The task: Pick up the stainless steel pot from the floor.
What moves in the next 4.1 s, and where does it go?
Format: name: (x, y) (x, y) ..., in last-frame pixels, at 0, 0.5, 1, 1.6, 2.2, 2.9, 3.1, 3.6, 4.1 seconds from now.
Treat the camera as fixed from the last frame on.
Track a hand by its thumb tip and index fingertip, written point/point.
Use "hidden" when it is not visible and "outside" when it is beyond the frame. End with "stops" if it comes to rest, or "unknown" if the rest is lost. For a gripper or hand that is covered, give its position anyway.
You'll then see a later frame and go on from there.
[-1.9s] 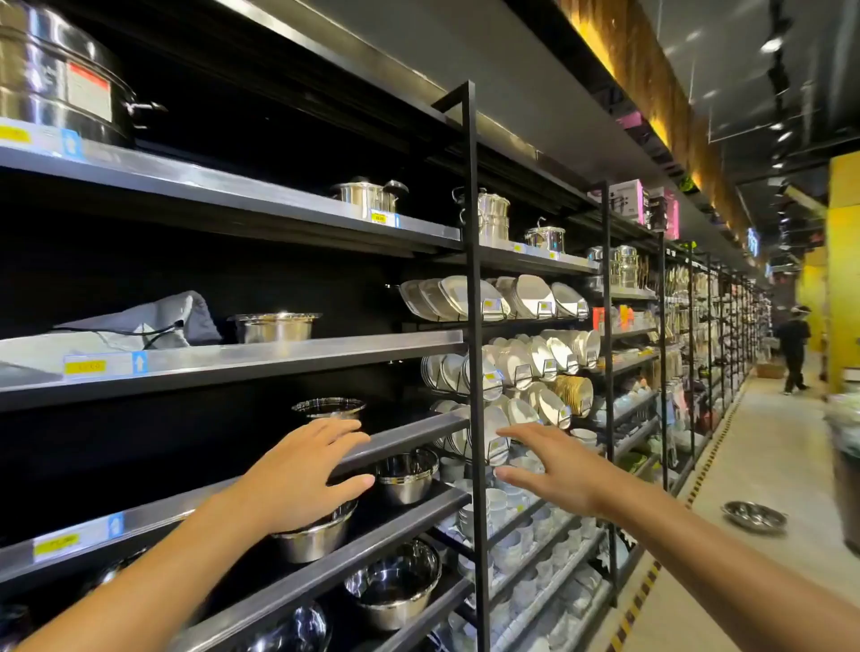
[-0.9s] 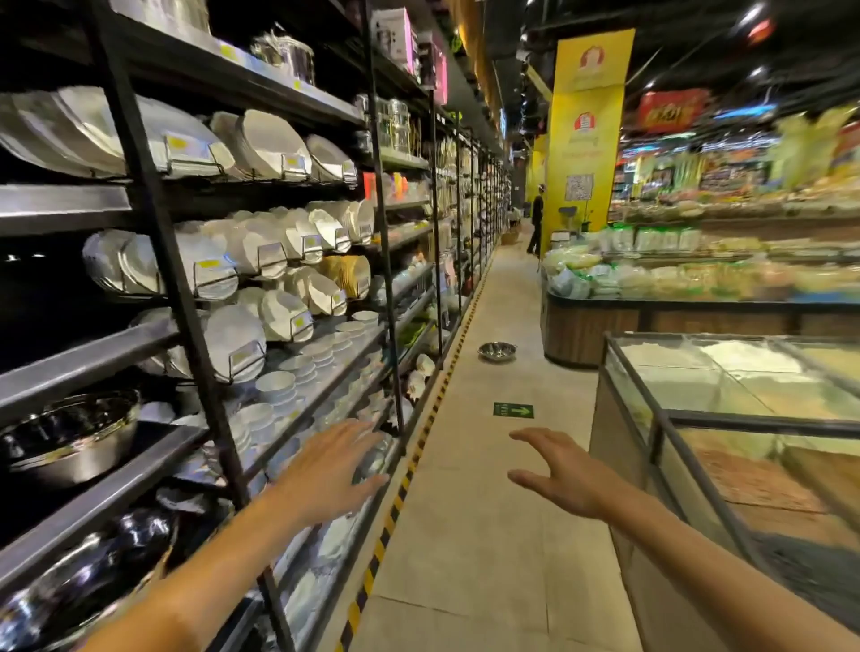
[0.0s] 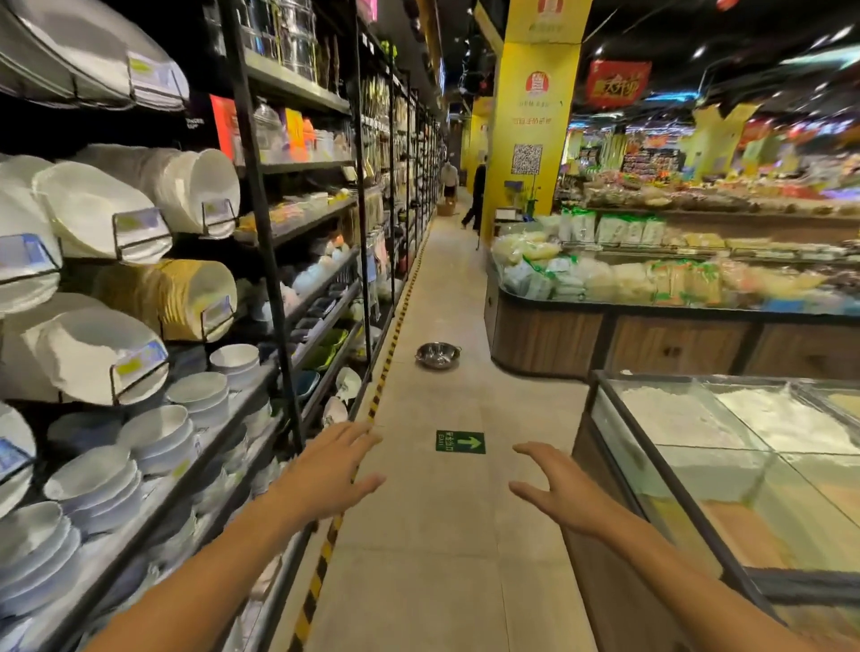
stainless steel divided pot: (437, 355) (437, 355) (437, 355) (437, 355) (437, 355) (437, 355) (437, 355) (438, 348) (430, 285)
left hand: (387, 474)/(382, 431) (429, 348)/(423, 335) (435, 301)/(429, 297) (438, 277)/(433, 275) (430, 267)/(425, 273) (428, 329)/(421, 331) (428, 347)/(417, 349) (425, 353)/(414, 349) (413, 288)/(404, 283)
right hand: (511, 482)/(517, 446) (498, 351)/(502, 340) (484, 302)/(488, 298) (478, 277)/(481, 275) (461, 273)/(462, 273) (456, 330)/(459, 328) (454, 345)/(458, 342) (453, 343)/(457, 339) (446, 281)/(451, 277)

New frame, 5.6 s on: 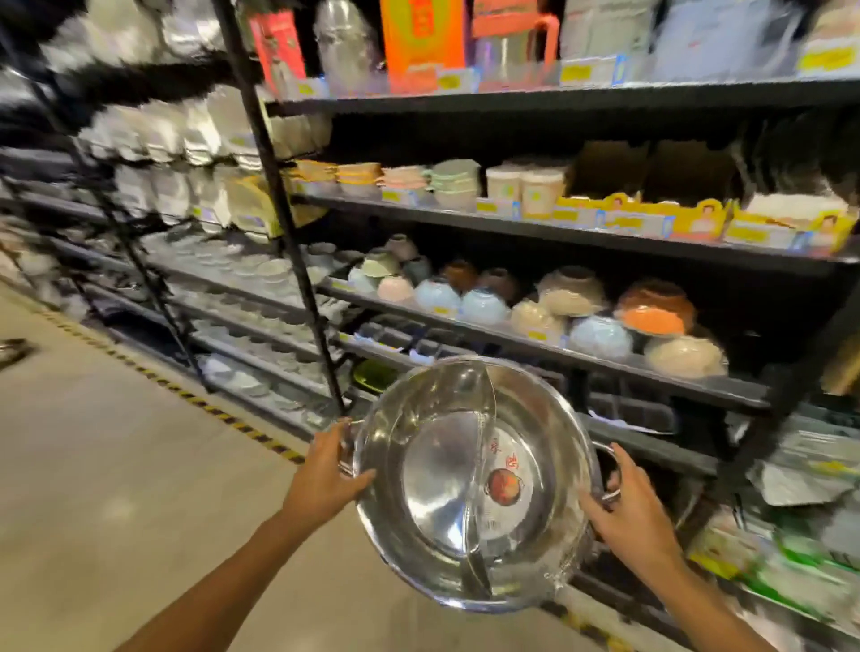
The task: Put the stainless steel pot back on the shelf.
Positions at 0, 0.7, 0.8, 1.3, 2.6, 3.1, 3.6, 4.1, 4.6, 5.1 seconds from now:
stainless steel divided pot: (477, 483) (120, 465) (105, 450) (17, 364) outside outside (30, 258) (61, 297) (111, 338) (135, 334)
left hand: (377, 475)/(360, 422) (8, 500)/outside outside outside outside outside (6, 263)/(5, 257) (44, 302)/(48, 300) (95, 342)/(96, 333) (121, 334)/(118, 328)
right hand: (575, 490)/(612, 445) (216, 433)/(247, 389) (196, 419)/(226, 379) (93, 337)/(120, 316) outside/(22, 250) (37, 263)/(60, 252) (65, 263)/(91, 260) (88, 304)/(112, 300) (141, 346)/(155, 337) (161, 336)/(174, 335)

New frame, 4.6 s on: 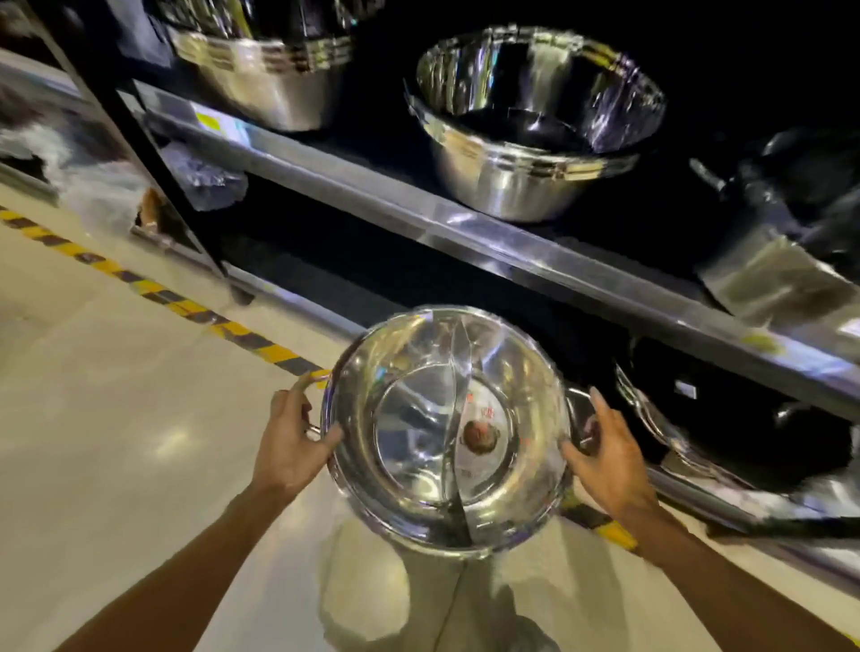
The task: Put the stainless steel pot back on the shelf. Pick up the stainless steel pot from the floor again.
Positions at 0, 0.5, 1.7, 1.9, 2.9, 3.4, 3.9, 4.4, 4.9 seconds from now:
stainless steel divided pot: (450, 430) (462, 359) (480, 320) (485, 320) (486, 325) (486, 315) (486, 315) (486, 315) hidden
left hand: (342, 428)/(318, 375) (377, 347)/(352, 316) (418, 341)/(397, 291) (422, 338)/(407, 294) (444, 370)/(441, 340) (451, 378)/(446, 341) (413, 403)/(407, 372) unknown
right hand: (556, 440)/(591, 392) (550, 361)/(583, 348) (564, 332)/(599, 324) (564, 335)/(599, 328) (520, 381)/(545, 355) (513, 389)/(528, 356) (488, 418)/(495, 377) outside unknown

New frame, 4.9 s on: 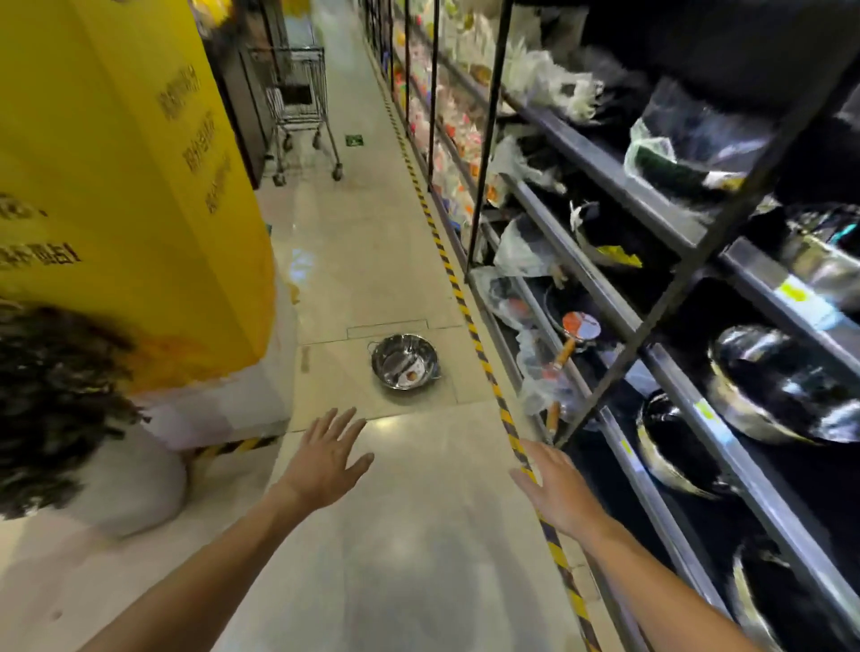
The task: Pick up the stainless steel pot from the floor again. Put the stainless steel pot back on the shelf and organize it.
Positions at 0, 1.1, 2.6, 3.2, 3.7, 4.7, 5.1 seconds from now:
stainless steel divided pot: (404, 363) (404, 363) (407, 308) (400, 190) (433, 225) (520, 466) (566, 496)
left hand: (376, 452)/(363, 415) (356, 252)/(352, 253) (378, 306)/(372, 290) (360, 184)/(354, 162) (389, 210)/(392, 179) (488, 398)/(522, 359) (518, 432)/(533, 383)
right hand: (514, 470)/(525, 440) (438, 276)/(452, 273) (432, 325)/(452, 318) (436, 209)/(468, 198) (474, 253)/(523, 246) (551, 573)/(628, 626) (621, 603)/(707, 642)

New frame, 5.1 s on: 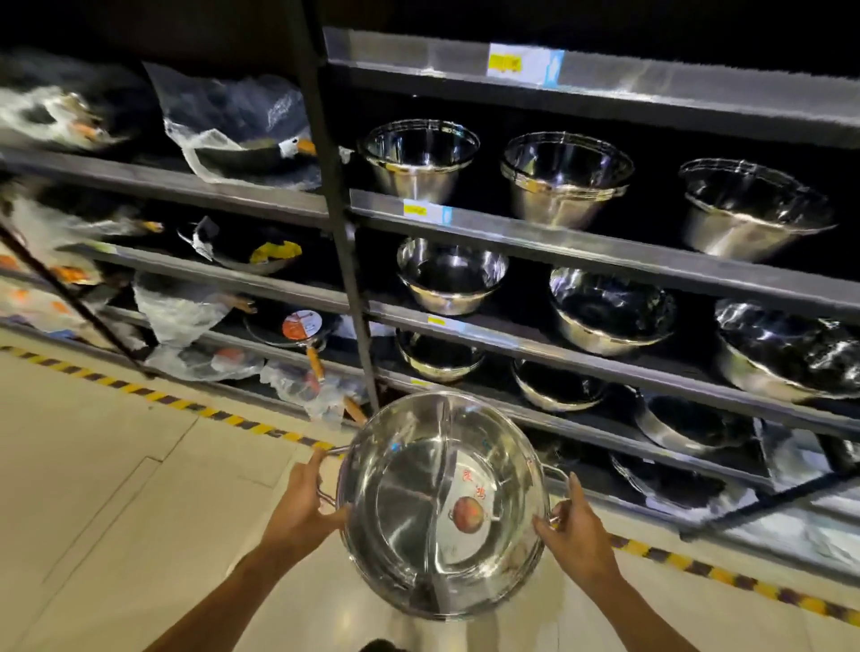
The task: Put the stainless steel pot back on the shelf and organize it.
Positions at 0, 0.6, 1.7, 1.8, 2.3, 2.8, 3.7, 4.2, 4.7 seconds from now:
stainless steel divided pot: (442, 504) (439, 477) (441, 426) (441, 424) (442, 413) (439, 411) (436, 398) stops
left hand: (362, 507)/(327, 447) (391, 486)/(366, 462) (406, 441)/(386, 431) (406, 438)/(388, 428) (419, 438)/(393, 425) (414, 430)/(400, 418) (425, 432)/(416, 417) (434, 437)/(430, 419) (472, 443)/(468, 427)
right hand: (532, 519)/(574, 474) (493, 473)/(509, 442) (479, 432)/(486, 424) (478, 430)/(482, 427) (476, 422)/(487, 408) (467, 422)/(483, 410) (460, 433)/(465, 414) (457, 434)/(464, 412) (501, 444)/(505, 427)

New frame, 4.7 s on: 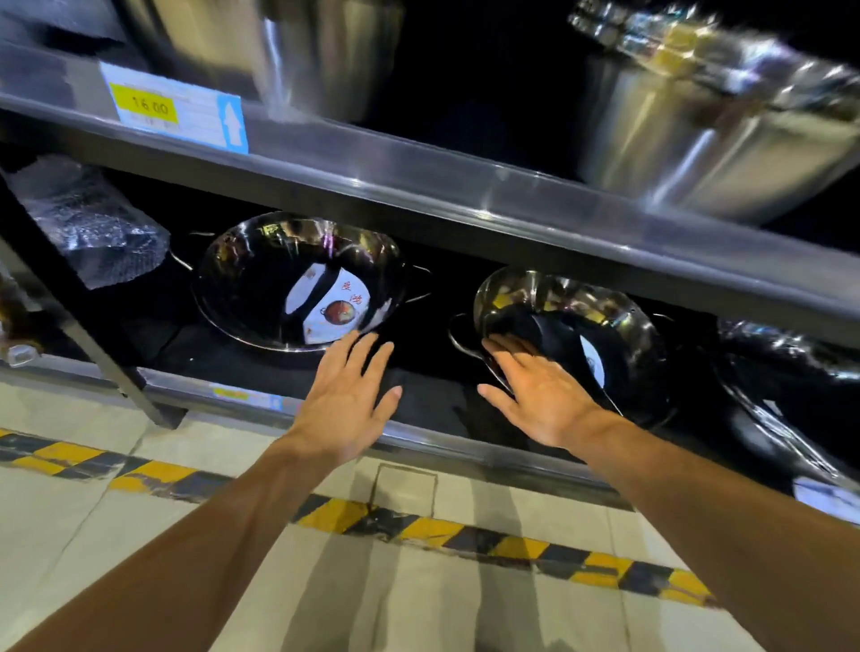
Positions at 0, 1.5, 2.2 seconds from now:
left hand: (399, 384)/(386, 341) (524, 454)/(543, 393) (356, 388)/(340, 335)
right hand: (484, 382)/(491, 338) (618, 450)/(632, 395) (579, 453)/(586, 393)

